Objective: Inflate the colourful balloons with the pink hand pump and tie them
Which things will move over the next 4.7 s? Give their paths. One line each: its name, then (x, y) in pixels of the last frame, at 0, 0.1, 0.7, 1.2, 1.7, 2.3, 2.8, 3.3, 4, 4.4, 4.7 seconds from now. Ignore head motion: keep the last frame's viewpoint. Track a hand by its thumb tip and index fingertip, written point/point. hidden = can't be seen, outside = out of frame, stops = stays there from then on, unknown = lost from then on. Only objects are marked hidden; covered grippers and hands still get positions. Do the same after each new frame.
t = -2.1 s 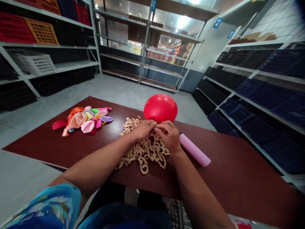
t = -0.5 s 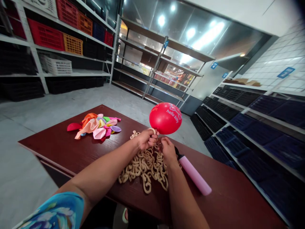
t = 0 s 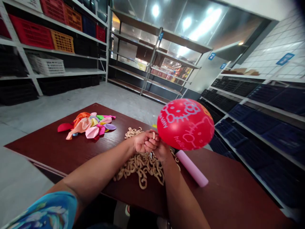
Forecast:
red Hello Kitty balloon: (185, 124) (191, 138) (170, 116) (166, 115) (163, 118) (161, 118) (164, 117) (165, 116) (167, 117) (162, 113) (159, 113)
left hand: (158, 139)/(156, 139) (159, 140)/(157, 140) (155, 133)/(154, 134) (153, 129)/(152, 133) (153, 130)/(151, 134) (157, 133)/(155, 135) unknown

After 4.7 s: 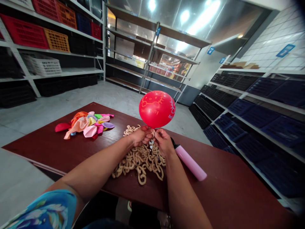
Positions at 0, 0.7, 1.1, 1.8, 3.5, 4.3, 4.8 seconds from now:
red Hello Kitty balloon: (157, 109) (157, 113) (159, 113) (165, 112) hidden hidden hidden
light pink balloon: hidden hidden hidden hidden (140, 119) (155, 134) (143, 124)
left hand: (155, 131)/(152, 132) (163, 138)/(157, 140) (164, 139)/(158, 139) (157, 137)/(153, 134) unknown
right hand: (155, 133)/(157, 134) (161, 130)/(163, 132) (161, 129)/(163, 132) (160, 131)/(161, 133) (142, 117)/(139, 117) (165, 132)/(157, 134) (155, 138)/(154, 134)

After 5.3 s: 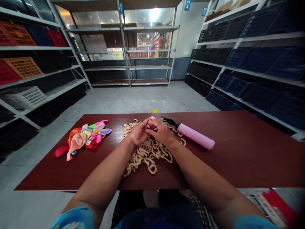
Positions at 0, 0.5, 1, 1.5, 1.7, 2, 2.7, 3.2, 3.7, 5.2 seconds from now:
light pink balloon: (152, 120) (154, 123) (142, 122) (116, 115) (113, 119) (115, 118) (113, 121) (116, 119) (113, 122) (82, 103)
pink hand pump: (193, 135) (193, 135) (193, 135) (188, 134) (185, 131) (184, 129) (148, 133) (147, 132) (138, 128) (142, 125)
left hand: (149, 120)/(154, 117) (148, 120)/(157, 128) (147, 119)/(153, 120) (125, 112)/(127, 112) (122, 115)/(124, 116) (123, 115)/(125, 115) (119, 115)/(119, 114) (123, 115)/(124, 114) (119, 114)/(121, 115) (107, 105)/(105, 103)
right hand: (149, 130)/(148, 125) (160, 120)/(158, 120) (149, 129)/(146, 128) (182, 126)/(187, 122) (187, 136)/(190, 128) (186, 134)/(190, 127) (159, 137)/(157, 126) (157, 136)/(156, 125) (149, 132)/(147, 121) (154, 130)/(153, 124)

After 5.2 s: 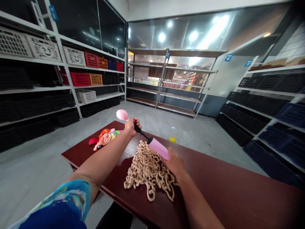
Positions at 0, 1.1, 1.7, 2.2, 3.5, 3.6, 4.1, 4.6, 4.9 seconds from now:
light pink balloon: (122, 114) (122, 110) (129, 117) (125, 116) (127, 111) (122, 108) (130, 115) (121, 104) (123, 111)
left hand: (136, 121)/(136, 119) (137, 117)/(134, 117) (145, 124)/(143, 124) (141, 123)/(139, 123) (143, 122)/(141, 121) (140, 118)/(137, 117) (146, 125)/(144, 126) (139, 116)/(137, 116) (143, 121)/(140, 122)

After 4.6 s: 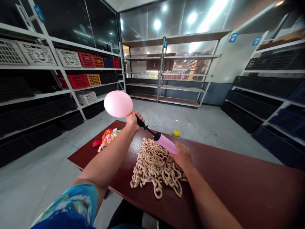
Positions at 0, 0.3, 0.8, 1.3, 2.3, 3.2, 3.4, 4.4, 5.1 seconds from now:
light pink balloon: (118, 104) (122, 111) (121, 109) (126, 115) (126, 118) (128, 116) (120, 114) (120, 107) (124, 113)
left hand: (139, 114)/(137, 115) (144, 119)/(141, 120) (141, 118)/(138, 119) (146, 124)/(143, 124) (146, 127)/(143, 127) (147, 126)/(145, 126) (141, 123)/(139, 123) (141, 120)/(138, 120) (145, 126)/(142, 126)

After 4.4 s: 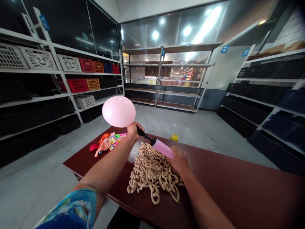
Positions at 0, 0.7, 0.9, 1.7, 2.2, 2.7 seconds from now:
light pink balloon: (119, 111) (122, 118) (112, 113) (118, 118) (111, 117) (115, 113)
left hand: (138, 124)/(136, 124) (142, 130)/(140, 130) (135, 125)/(133, 124) (141, 129)/(138, 129) (136, 126)/(133, 126) (137, 125)/(135, 125)

